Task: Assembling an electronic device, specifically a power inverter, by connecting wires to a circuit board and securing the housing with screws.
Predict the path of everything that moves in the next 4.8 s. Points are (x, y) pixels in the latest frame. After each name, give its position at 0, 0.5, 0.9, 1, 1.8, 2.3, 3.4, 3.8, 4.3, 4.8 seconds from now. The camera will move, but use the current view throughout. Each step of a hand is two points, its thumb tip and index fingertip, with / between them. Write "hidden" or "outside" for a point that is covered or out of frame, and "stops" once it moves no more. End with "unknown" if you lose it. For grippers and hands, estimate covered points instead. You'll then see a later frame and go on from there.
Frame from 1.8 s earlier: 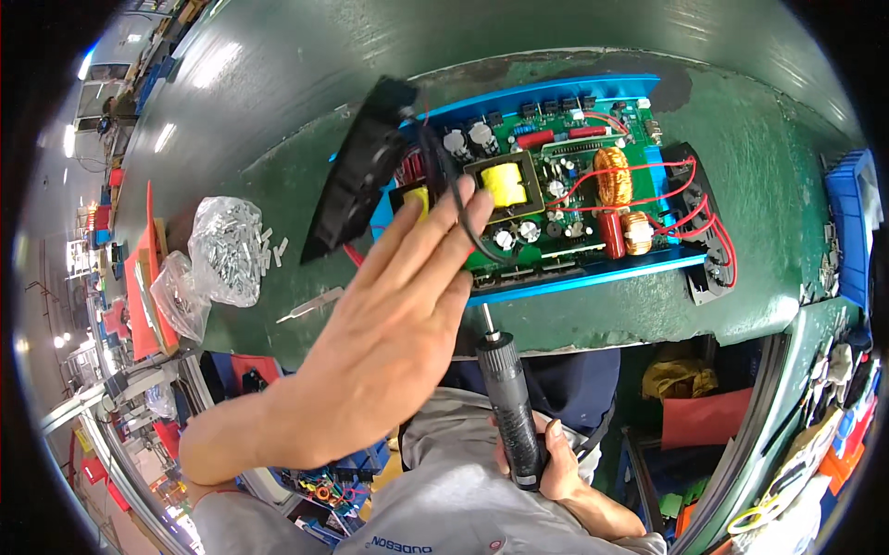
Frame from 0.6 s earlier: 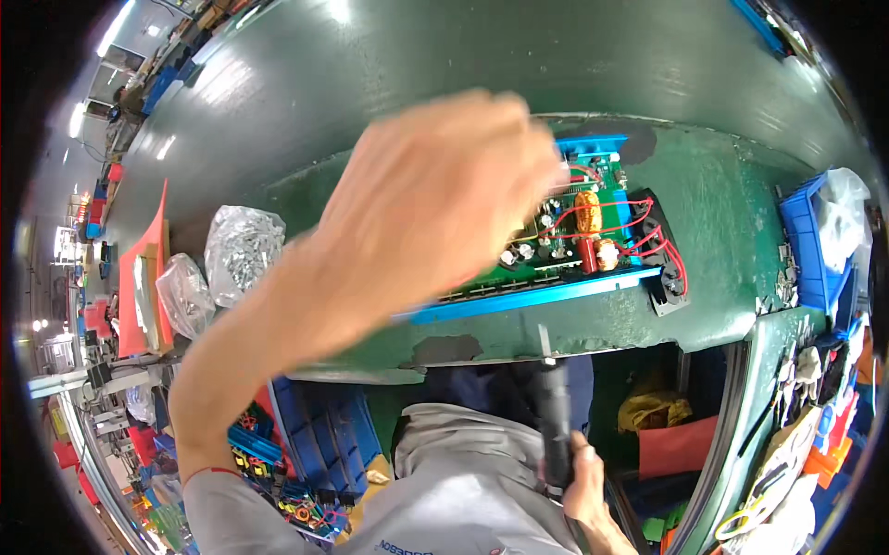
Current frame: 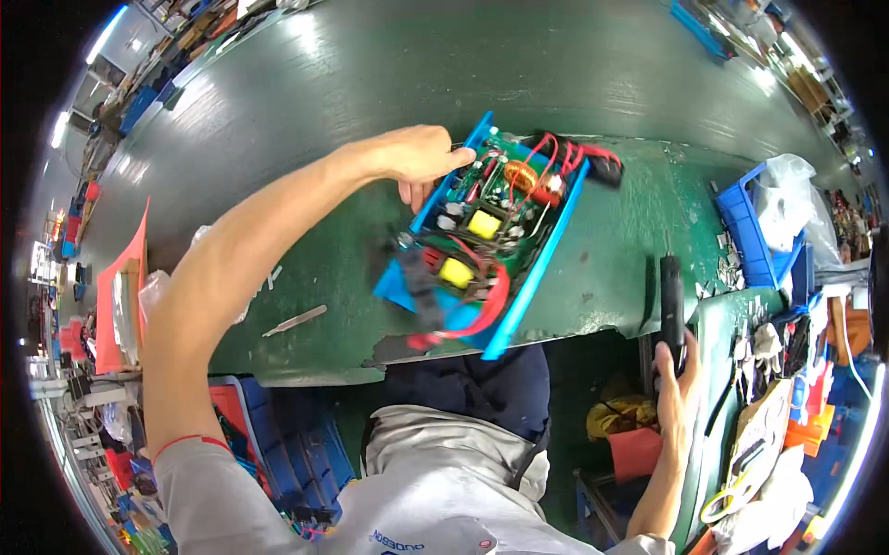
blue power inverter assembly: (497, 229) (511, 238) (501, 251) (501, 254) (499, 237) (490, 230) stops
black electric screwdriver: (672, 305) (669, 270) (669, 270) (669, 270) (669, 270) (669, 270) (669, 270) (669, 270) (661, 279) (517, 375)
metal tweezers: (296, 321) (296, 321) (296, 321) (296, 321) hidden hidden (307, 329) (377, 313) (410, 265) (441, 232)
small metal strip: hidden hidden hidden hidden hidden hidden (357, 319) (432, 325) hidden hidden
left hand: (468, 155)/(423, 191) (458, 263)/(487, 305) (443, 303)/(437, 301) (440, 294)/(443, 287) (427, 282)/(439, 271) (318, 297)/(308, 280) (299, 333)/(303, 319) (378, 322)/(381, 309) (447, 274)/(444, 263) (481, 248)/(480, 231)
right hand: (662, 347)/(677, 330) (621, 310)/(665, 261) (630, 241)/(650, 187) (634, 253)/(656, 207) (584, 309)/(588, 289) (585, 305)/(613, 263) (369, 310)/(356, 306) (455, 325)/(442, 312) (652, 313)/(680, 289) (510, 423)/(526, 396)

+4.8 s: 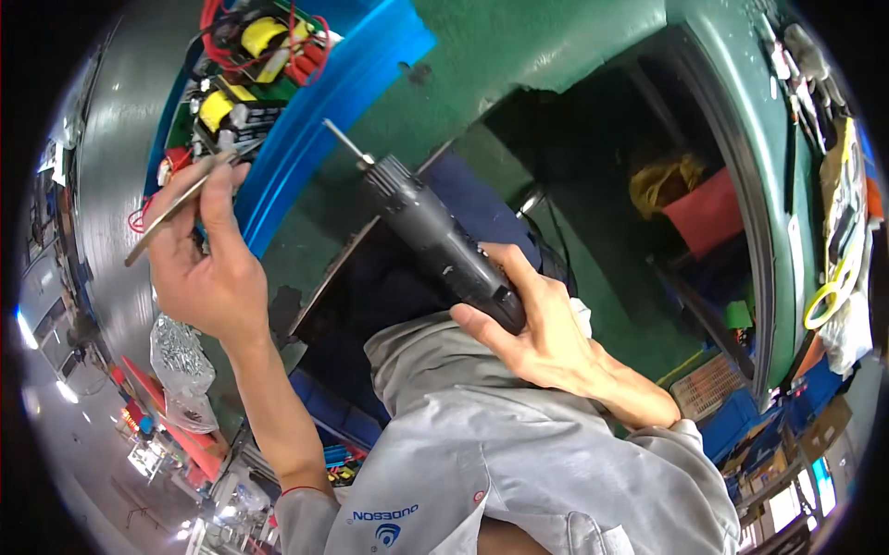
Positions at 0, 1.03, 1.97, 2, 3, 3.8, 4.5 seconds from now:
black electric screwdriver: (442, 239) (479, 269) (487, 269) (486, 268) (511, 224) (482, 241) (410, 262)
metal tweezers: (178, 204) (244, 225) (261, 243) (263, 245) (314, 176) (234, 318) (234, 318)
left hand: (212, 173)/(197, 161) (268, 194)/(243, 185) (289, 194)/(247, 175) (289, 197)/(247, 180) (290, 187)/(269, 160) (182, 326)/(178, 323) (187, 202)/(186, 178)
right hand: (462, 316)/(475, 257) (536, 266)/(481, 302) (542, 283)/(476, 313) (535, 294)/(477, 312) (567, 234)/(513, 259) (521, 264)/(494, 254) (470, 289)/(443, 263)

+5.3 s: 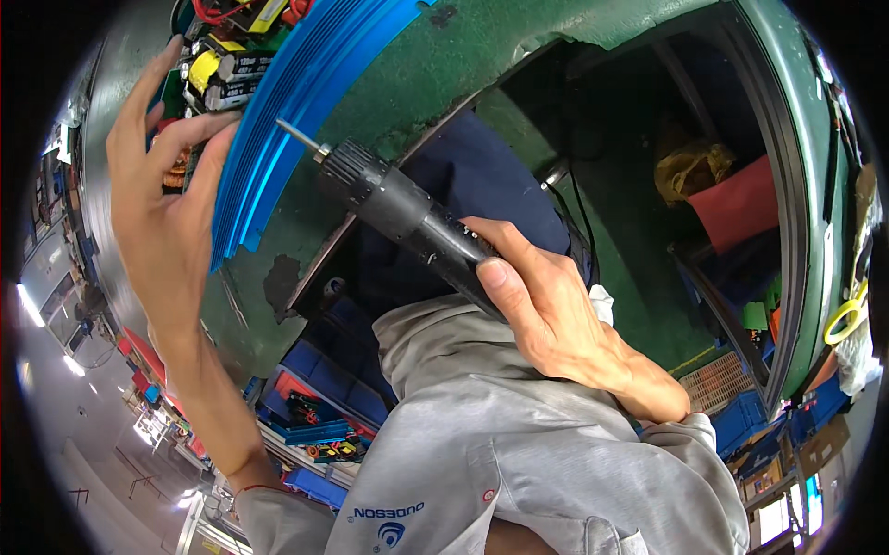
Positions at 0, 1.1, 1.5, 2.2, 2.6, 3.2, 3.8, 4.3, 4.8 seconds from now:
black electric screwdriver: (417, 222) (500, 250) (506, 232) (531, 200) (422, 232) (396, 236) (451, 265) (466, 262) (514, 248)
left hand: (216, 130)/(215, 115) (240, 200)/(259, 142) (267, 172)/(262, 121) (201, 307)/(197, 300) (134, 274)/(139, 256) (196, 177)/(196, 153) (237, 186)/(232, 171) (245, 221)/(241, 171) (234, 212)/(208, 206)
right hand: (487, 259)/(461, 233) (562, 219)/(480, 294) (559, 226)/(489, 270) (577, 218)/(532, 231) (480, 265)/(459, 242) (455, 268)/(443, 246) (494, 251)/(440, 300) (511, 250)/(458, 290) (553, 251)/(510, 272)

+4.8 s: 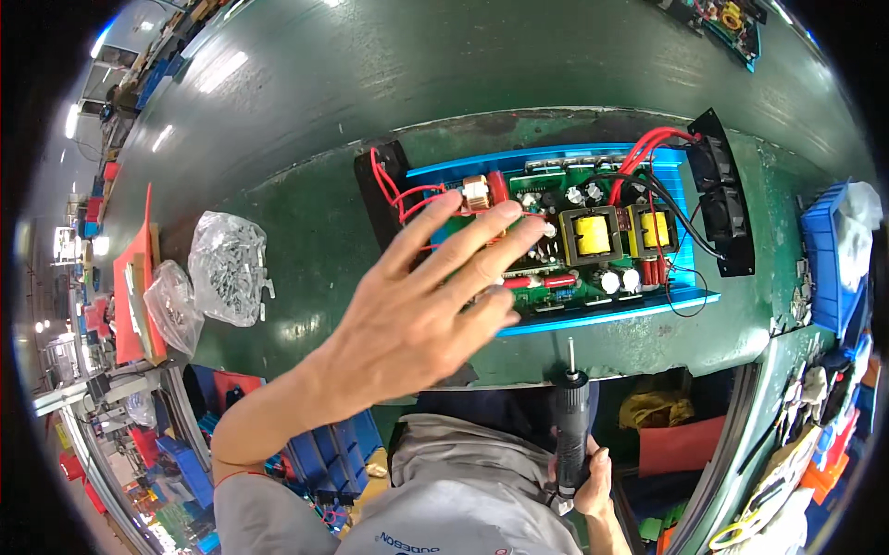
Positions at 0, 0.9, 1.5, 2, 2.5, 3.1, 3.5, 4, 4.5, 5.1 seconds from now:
blue power inverter assembly: (563, 239) (563, 239) (563, 239) (563, 239) (563, 239) (563, 239) (563, 239) (563, 239) (445, 81) (297, 35)
black electric screwdriver: (571, 433) (601, 406) (526, 405) (514, 408) (505, 415) (515, 432) (516, 437) (533, 436) (574, 425) (563, 389)
left hand: (488, 320)/(485, 302) (250, 283)/(242, 274) (226, 269)/(220, 259) (371, 274)/(371, 258) (471, 276)/(478, 268) (471, 312)/(481, 303) (450, 341)/(479, 318) (489, 341)/(495, 313) (382, 156)/(360, 137) outside
right hand: (603, 448)/(550, 442) (621, 434)/(581, 407) (557, 442)/(535, 420) (549, 446)/(524, 417) (559, 431)/(501, 440) (558, 439)/(481, 452) (559, 445)/(482, 454) (571, 456)/(513, 441) (596, 454)/(564, 432) (570, 440)/(571, 404)

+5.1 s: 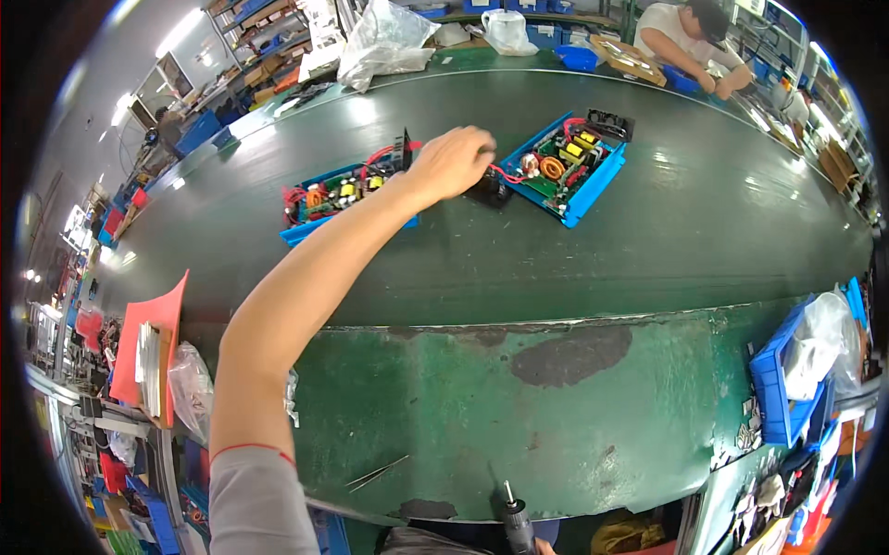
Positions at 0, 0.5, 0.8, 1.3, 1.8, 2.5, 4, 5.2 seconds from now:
blue power inverter assembly: (567, 164) (546, 173) (552, 199) (531, 461) (542, 453) (529, 471) (389, 473) (479, 426)
black electric screwdriver: (518, 527) (508, 541) (549, 527) (662, 476) (663, 467) stops
metal tweezers: (378, 473) (378, 473) (378, 473) hidden hidden hidden (297, 447) (377, 378)
left hand: (484, 159)/(479, 147) (508, 157)/(485, 162) (504, 175)/(470, 189) (448, 455)/(419, 471) (482, 494)/(465, 483) (460, 498)/(437, 475) (295, 463)/(296, 455) (402, 414)/(388, 390)
right hand: outside/(526, 539) outside/(517, 547) (564, 554)/(540, 544) (645, 512)/(674, 490) (548, 536)/(552, 507) outside/(639, 521) (389, 437)/(374, 431) (515, 489)/(504, 482)

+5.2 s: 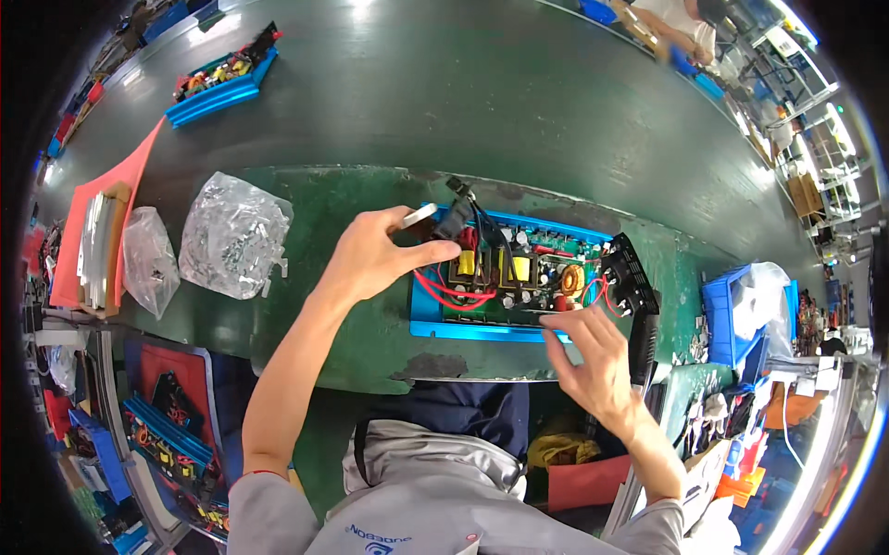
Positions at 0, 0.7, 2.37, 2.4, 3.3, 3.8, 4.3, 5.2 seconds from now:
black electric screwdriver: (643, 344) (649, 328) (661, 322) (661, 322) (508, 416) (497, 406) (510, 420) (511, 425)
metal tweezers: (414, 218) hidden (500, 334) (499, 335) (467, 289) (470, 287) (482, 322) (482, 340)
left hand: (442, 253)/(417, 236) (251, 273)/(239, 268) (514, 346)/(508, 334) (511, 347)/(505, 336) (479, 295)/(480, 280) (483, 291)/(483, 274) (493, 324)/(500, 315) (495, 336)/(507, 324)
right hand: (550, 333)/(548, 320) (635, 362)/(664, 342) (540, 367)/(544, 355) (540, 368)/(544, 356) (483, 464)/(496, 439) (479, 452)/(489, 420) (531, 440)/(481, 447) (513, 471)/(471, 456)

